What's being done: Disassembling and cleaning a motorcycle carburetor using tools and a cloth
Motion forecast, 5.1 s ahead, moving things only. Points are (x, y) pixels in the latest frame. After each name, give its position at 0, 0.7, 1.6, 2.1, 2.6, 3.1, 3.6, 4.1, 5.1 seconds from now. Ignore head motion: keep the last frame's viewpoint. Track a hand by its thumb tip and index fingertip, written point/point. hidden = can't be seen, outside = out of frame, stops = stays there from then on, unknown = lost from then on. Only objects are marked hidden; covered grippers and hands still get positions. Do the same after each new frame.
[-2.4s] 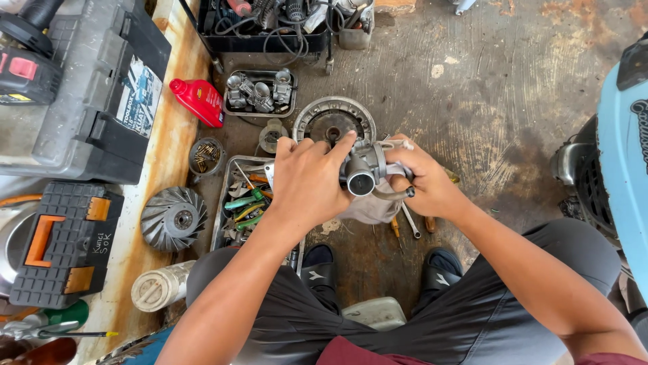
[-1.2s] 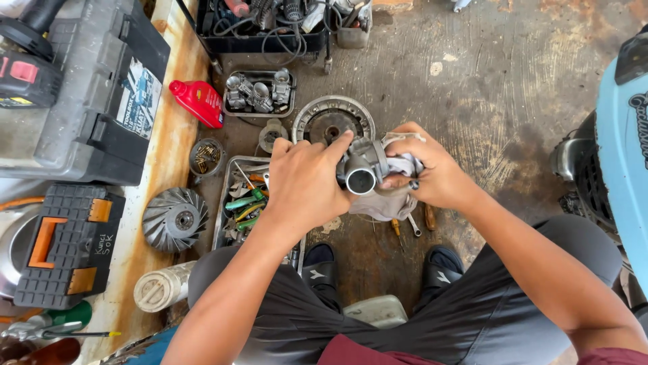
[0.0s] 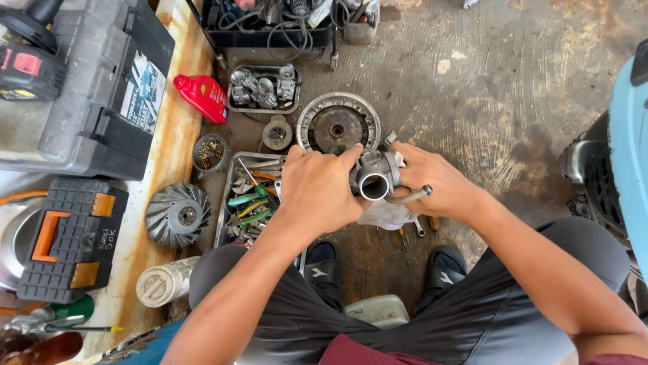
whitish cleaning cloth: (387, 211) (392, 200) (393, 203) (395, 198) (395, 201) (385, 219) (395, 201) (402, 179) (427, 186)
left hand: (360, 195)/(355, 150) (358, 189)/(351, 135) (352, 186)/(357, 133) (350, 179)/(357, 130) (347, 180)/(359, 134) (348, 185)/(364, 145) (357, 175)/(362, 131) (347, 173)/(351, 127) (358, 193)/(389, 132)
right hand: (387, 186)/(394, 185) (405, 175)/(396, 156) (400, 172)/(393, 168) (396, 175)/(384, 168) (396, 183)/(377, 177) (390, 199)/(375, 193) (411, 168)/(386, 154) (406, 157)/(406, 147) (438, 173)/(424, 163)

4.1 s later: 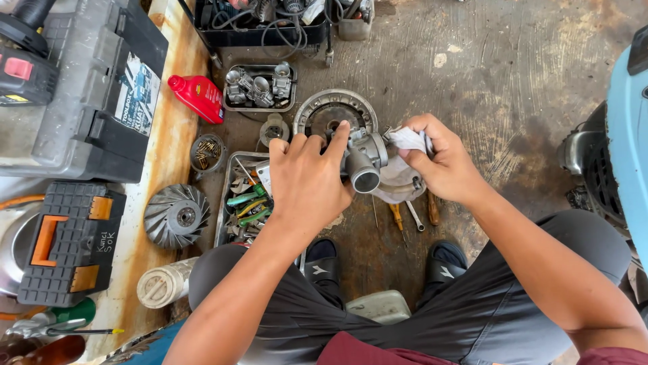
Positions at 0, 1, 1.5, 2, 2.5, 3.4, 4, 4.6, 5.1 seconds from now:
silver carburetor body with hoses: (359, 158) (361, 168) (359, 166) (368, 169) (371, 174) (367, 160) (368, 156) stops
whitish cleaning cloth: (399, 174) (423, 181) (394, 204) (410, 195) (425, 191) (403, 208) (414, 212) (415, 209) (414, 202)
left hand: (344, 170)/(345, 124) (355, 189)/(383, 128) (339, 189)/(378, 131) (362, 174)/(388, 127) (372, 169)/(396, 129) (359, 148)/(385, 120) (356, 156)/(381, 116) (362, 149)/(383, 112) (363, 144)/(384, 109)
right hand: (402, 152)/(402, 142) (433, 167)/(419, 157) (401, 175)/(396, 179) (405, 177)/(424, 170) (410, 181)/(426, 174) (405, 173)/(420, 167) (413, 168)/(407, 164) (407, 166)/(405, 158) (408, 164)/(406, 156)

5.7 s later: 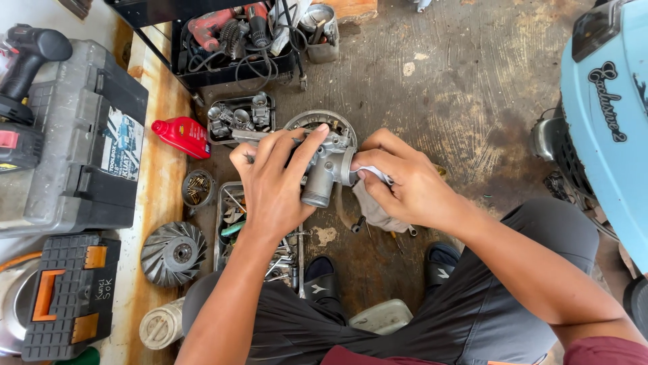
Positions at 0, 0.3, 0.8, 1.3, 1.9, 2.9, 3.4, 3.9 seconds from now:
whitish cleaning cloth: (375, 209) (381, 219) (380, 220) (375, 216) (387, 219) (379, 204) (374, 211) (371, 210)
left hand: (321, 159)/(327, 128) (323, 159)/(327, 127) (322, 159)/(327, 127) (319, 155)/(325, 123) (318, 155)/(324, 123) (313, 156)/(321, 123) (314, 168)/(322, 129) (309, 179)/(328, 137)
right hand: (363, 171)/(354, 169) (363, 169)/(354, 166) (366, 169)/(353, 171) (362, 165)/(361, 157) (364, 163)/(355, 158) (360, 170)/(347, 166) (361, 174)/(343, 169) (357, 183)/(346, 185)

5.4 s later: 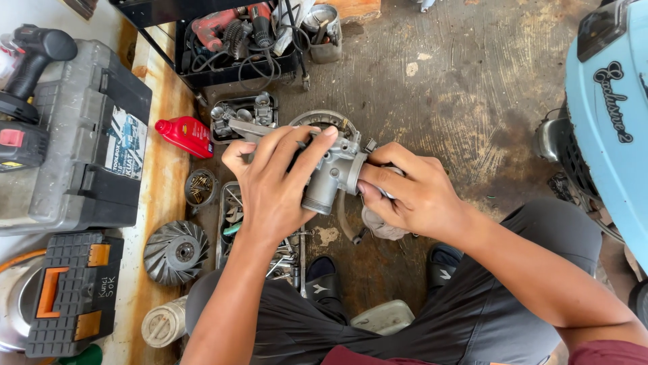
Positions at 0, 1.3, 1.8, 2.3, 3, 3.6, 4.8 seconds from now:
whitish cleaning cloth: (382, 223) (380, 224) (374, 213) (379, 210) (398, 200) (385, 212) (386, 217)
left hand: (324, 162)/(335, 129) (320, 159)/(336, 126) (321, 166)/(326, 122) (328, 167)/(330, 124) (323, 164)/(322, 132) (324, 160)/(331, 132) (320, 159)/(334, 127)
right hand: (369, 175)/(359, 175) (370, 166)/(361, 170) (360, 176)/(349, 168) (361, 176)/(358, 174) (401, 169)/(396, 162) (377, 178)/(373, 174) (371, 168)/(367, 169)

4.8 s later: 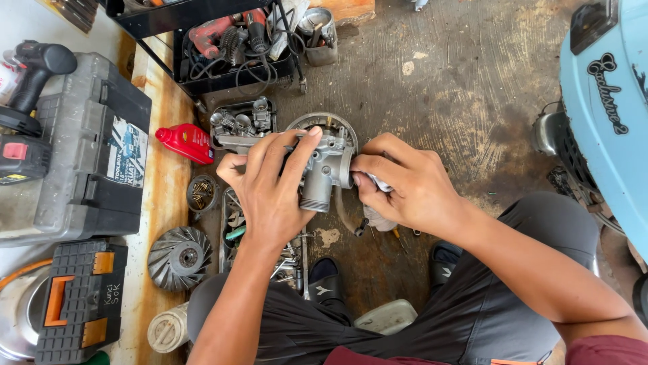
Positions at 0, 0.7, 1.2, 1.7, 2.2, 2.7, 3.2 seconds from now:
whitish cleaning cloth: (378, 216) (373, 214) (360, 202) (362, 207) (357, 209) (355, 204) (359, 209)
left hand: (311, 161)/(322, 128) (318, 162)/(327, 128) (310, 167)/(311, 124) (316, 170)/(319, 128) (316, 169)/(322, 131) (317, 171)/(318, 129) (321, 175)/(319, 132)
right hand: (360, 167)/(357, 169) (364, 170)/(352, 166) (354, 174)/(341, 162) (359, 176)/(351, 172) (359, 177)/(347, 175) (362, 177)/(343, 172) (362, 173)/(341, 174)

